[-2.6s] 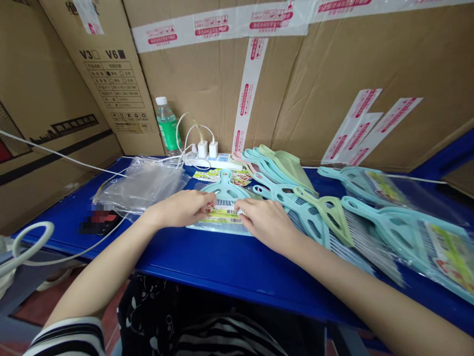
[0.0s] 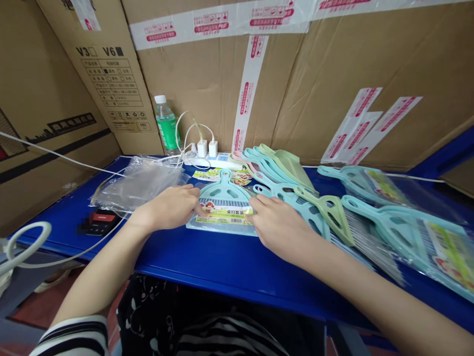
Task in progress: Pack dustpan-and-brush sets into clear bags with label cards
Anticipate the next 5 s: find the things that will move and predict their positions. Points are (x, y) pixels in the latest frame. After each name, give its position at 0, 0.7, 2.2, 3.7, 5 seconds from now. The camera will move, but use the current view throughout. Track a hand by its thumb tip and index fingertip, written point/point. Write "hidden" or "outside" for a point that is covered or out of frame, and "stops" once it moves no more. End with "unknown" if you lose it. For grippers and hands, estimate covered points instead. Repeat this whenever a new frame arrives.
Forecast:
left hand: (191, 207)/(208, 217) (180, 203)/(194, 216) (203, 219)/(233, 220) (203, 216)/(220, 221) (200, 216)/(225, 220)
right hand: (258, 221)/(253, 227) (264, 220)/(261, 226) (249, 218)/(242, 223) (244, 219)/(242, 224) (244, 221)/(233, 222)

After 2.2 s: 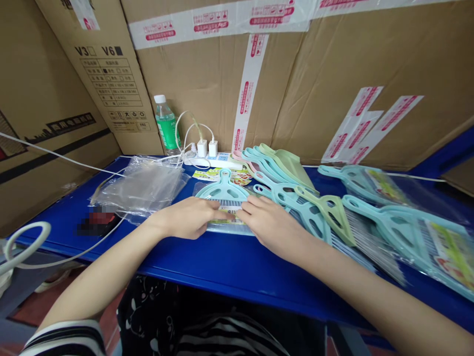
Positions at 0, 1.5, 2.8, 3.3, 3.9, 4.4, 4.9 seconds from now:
left hand: (203, 219)/(234, 220) (203, 216)/(220, 221) (200, 216)/(225, 221) (203, 213)/(221, 222) (198, 209)/(208, 221) (199, 213)/(199, 222) (192, 206)/(190, 213)
right hand: (249, 218)/(242, 223) (244, 219)/(242, 224) (244, 221)/(234, 222) (247, 221)/(241, 225) (251, 219)/(249, 226) (255, 216)/(254, 222) (255, 216)/(253, 222)

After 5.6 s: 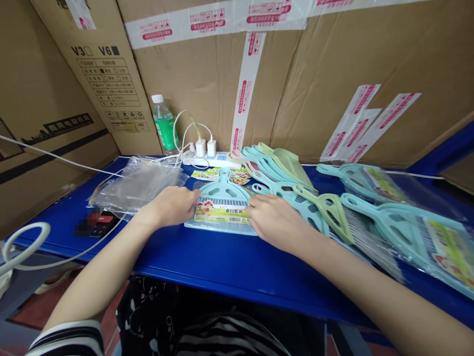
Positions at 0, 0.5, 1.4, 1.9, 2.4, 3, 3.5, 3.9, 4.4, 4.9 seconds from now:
left hand: (188, 204)/(189, 208) (191, 203)/(188, 206) (207, 214)/(218, 219) (200, 212)/(210, 222) (193, 208)/(203, 220) (185, 205)/(192, 216) (191, 202)/(189, 215) stops
right hand: (253, 216)/(251, 220) (248, 213)/(245, 216) (233, 224)/(225, 217) (237, 223)/(231, 222) (239, 221)/(235, 222) (241, 218)/(247, 226) (245, 214)/(251, 224) stops

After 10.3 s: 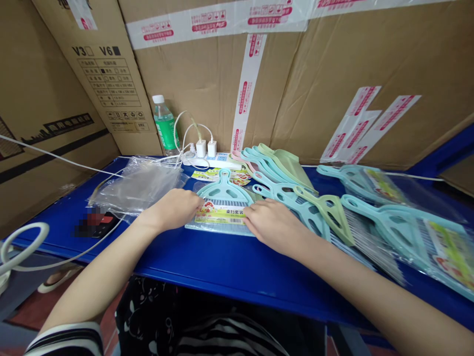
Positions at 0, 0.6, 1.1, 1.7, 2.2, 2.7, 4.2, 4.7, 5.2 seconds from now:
left hand: (194, 206)/(192, 216) (194, 206)/(191, 216) (193, 206)/(191, 216) (192, 206)/(192, 215) (207, 212)/(201, 190) (206, 208)/(204, 190) (200, 205)/(204, 191) stops
right hand: (246, 217)/(248, 222) (246, 218)/(248, 223) (238, 221)/(243, 228) (237, 225)/(229, 226) (249, 215)/(234, 200) (253, 217)/(235, 200) stops

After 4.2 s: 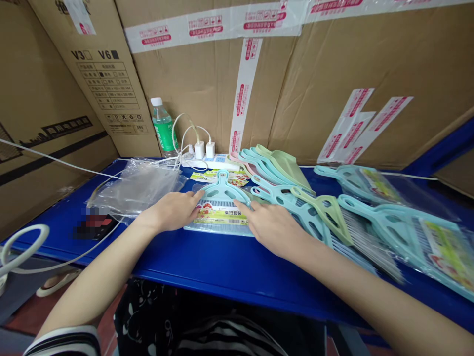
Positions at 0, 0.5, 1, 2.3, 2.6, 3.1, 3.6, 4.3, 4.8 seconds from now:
right hand: (250, 218)/(233, 201) (251, 218)/(233, 201) (253, 219)/(234, 202) (239, 213)/(226, 195) (244, 194)/(239, 177) (241, 199)/(241, 174) (239, 199)/(233, 182) stops

